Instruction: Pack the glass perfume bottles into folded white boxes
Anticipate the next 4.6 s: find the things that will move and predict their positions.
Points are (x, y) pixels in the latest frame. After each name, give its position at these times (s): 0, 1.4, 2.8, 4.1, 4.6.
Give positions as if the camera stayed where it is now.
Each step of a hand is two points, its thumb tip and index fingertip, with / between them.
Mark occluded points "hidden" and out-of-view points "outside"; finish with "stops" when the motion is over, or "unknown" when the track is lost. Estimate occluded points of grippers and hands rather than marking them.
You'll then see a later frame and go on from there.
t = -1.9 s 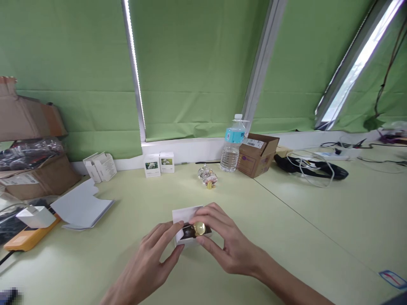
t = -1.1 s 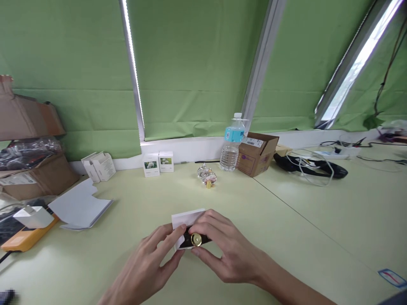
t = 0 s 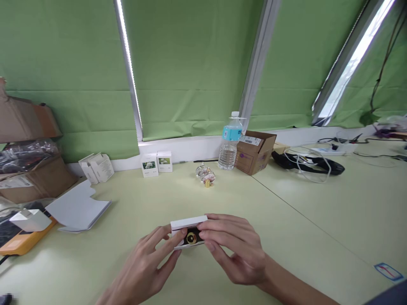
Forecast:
white perfume box with amber picture: (189, 234) (184, 233) (185, 236) (176, 231) (171, 194)
left hand: (173, 250)/(186, 232) (171, 231)/(175, 221) (170, 242)/(180, 225) (170, 234)/(167, 219) (150, 211)/(154, 211)
right hand: (211, 241)/(202, 240) (195, 235)/(187, 218) (198, 222)/(187, 206) (184, 240)/(180, 207) (177, 200)/(173, 181)

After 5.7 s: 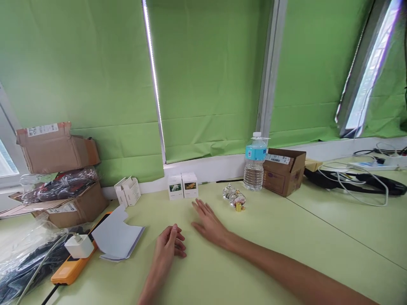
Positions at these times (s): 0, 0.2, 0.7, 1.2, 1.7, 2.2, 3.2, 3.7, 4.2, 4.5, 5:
white perfume box with printed text: (131, 192) (131, 192) (131, 192) (131, 192) (132, 189) (132, 189) (203, 221) (205, 225) stops
left hand: (179, 225)/(182, 234) (177, 225)/(179, 232) (169, 209)/(168, 210) (153, 195)/(150, 196) (146, 191)/(137, 187) (144, 187)/(128, 186) (205, 229)/(191, 208) (167, 220)/(166, 215) (128, 225)/(122, 213) (108, 237)/(96, 226) (110, 235)/(113, 236)
right hand: (195, 223)/(193, 203) (202, 251)/(194, 232) (205, 247)/(200, 240) (204, 246)/(198, 241) (203, 248)/(197, 242) (203, 245)/(196, 239) (208, 233)/(208, 211) (213, 244)/(203, 221) (226, 209)/(215, 207) (229, 209)/(218, 209) (228, 210)/(216, 212)

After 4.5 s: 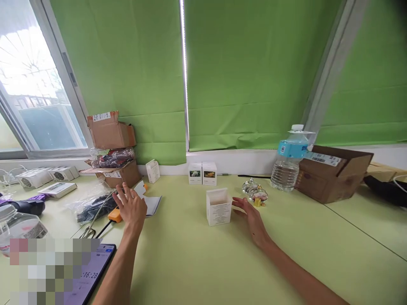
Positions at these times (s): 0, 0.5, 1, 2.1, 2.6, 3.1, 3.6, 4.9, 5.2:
white perfume box with printed text: (219, 209) (219, 209) (219, 209) (215, 201) (212, 208) (232, 233) (233, 237) stops
white paper box liner: (144, 200) (144, 194) (174, 185) (248, 211) (253, 203) (250, 201) (243, 208) (235, 204) (233, 204)
left hand: (141, 198)/(133, 189) (142, 198)/(144, 199) (151, 183)/(146, 180) (220, 225)/(223, 219) (219, 218)/(212, 206) (231, 233)/(233, 219) (231, 236)/(235, 228) stops
right hand: (244, 199)/(233, 199) (242, 199)/(230, 200) (248, 209)/(240, 211) (230, 220)/(228, 209) (239, 209)/(237, 201) (241, 211)/(243, 203) (234, 219)/(237, 209) (244, 208)/(236, 200) (243, 210)/(238, 207)

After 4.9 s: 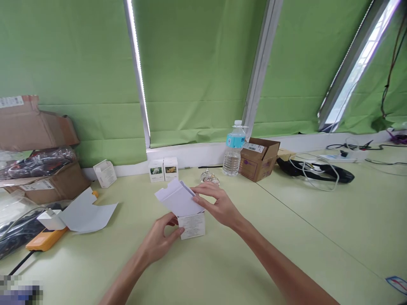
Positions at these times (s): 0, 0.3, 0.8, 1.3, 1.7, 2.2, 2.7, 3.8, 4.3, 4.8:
white perfume box with printed text: (191, 225) (192, 226) (192, 225) (192, 226) (193, 225) (192, 225) (192, 225) (181, 210) (173, 205) (174, 202)
white paper box liner: (179, 199) (180, 199) (184, 196) (184, 199) (189, 195) (189, 195) (190, 203) (181, 203) (173, 196) (173, 193)
round clear glass perfume bottle: (212, 180) (212, 180) (212, 180) (212, 180) (212, 180) (212, 180) (212, 180) (212, 180) (213, 183) (210, 194)
gold perfume cap: (214, 189) (214, 189) (214, 189) (214, 189) (214, 189) (214, 189) (214, 189) (214, 189) (213, 197) (213, 206)
left hand: (184, 228)/(188, 219) (185, 227)/(188, 219) (184, 227)/(188, 216) (184, 227)/(188, 219) (184, 227)/(188, 217) (184, 228)/(189, 218) (183, 228)/(187, 217) (175, 218)/(174, 208) (170, 215)/(168, 205) (170, 215)/(167, 204)
right hand: (194, 199)/(188, 192) (193, 202)/(190, 199) (196, 201)/(196, 197) (194, 203)/(192, 196) (197, 198)/(200, 201) (195, 202)/(197, 198) (199, 195)/(198, 189) (222, 175)/(218, 174) (207, 187)/(221, 177) unknown

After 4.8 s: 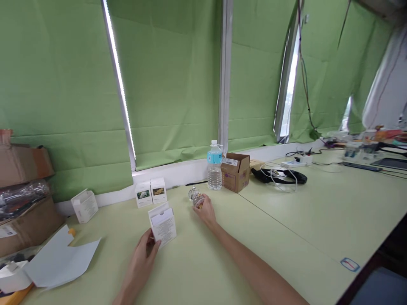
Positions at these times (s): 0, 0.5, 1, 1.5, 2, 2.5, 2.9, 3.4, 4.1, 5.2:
round clear glass perfume bottle: (198, 211) (196, 226) (189, 239) (188, 238) (186, 239) (185, 238) (182, 242) stops
gold perfume cap: (201, 224) (201, 232) (197, 242) (191, 253) stops
left hand: (160, 240)/(156, 230) (161, 241)/(156, 230) (170, 252)/(165, 244) (187, 249)/(181, 238) (184, 249)/(181, 241) (184, 248)/(183, 240) stops

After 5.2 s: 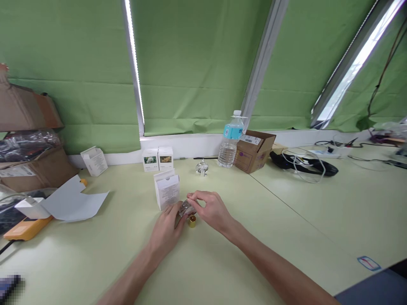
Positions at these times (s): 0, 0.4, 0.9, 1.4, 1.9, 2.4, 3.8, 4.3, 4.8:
round clear glass perfume bottle: (185, 209) (186, 208) (187, 208) (194, 215) stops
gold perfume cap: (192, 220) (192, 220) (191, 217) (206, 195) (196, 202) (195, 203) stops
left hand: (186, 213)/(189, 208) (184, 213)/(186, 205) (184, 213)/(186, 207) (188, 221)/(190, 212) (188, 222)/(191, 213) (187, 222)/(191, 213) (146, 202)/(144, 193) unknown
right hand: (191, 200)/(189, 207) (196, 201)/(193, 202) (193, 221)/(186, 217) (205, 201)/(204, 190) (199, 209)/(193, 201) (199, 208)/(193, 205) (194, 216)/(197, 217) (198, 217)/(197, 215) (199, 218)/(194, 211)

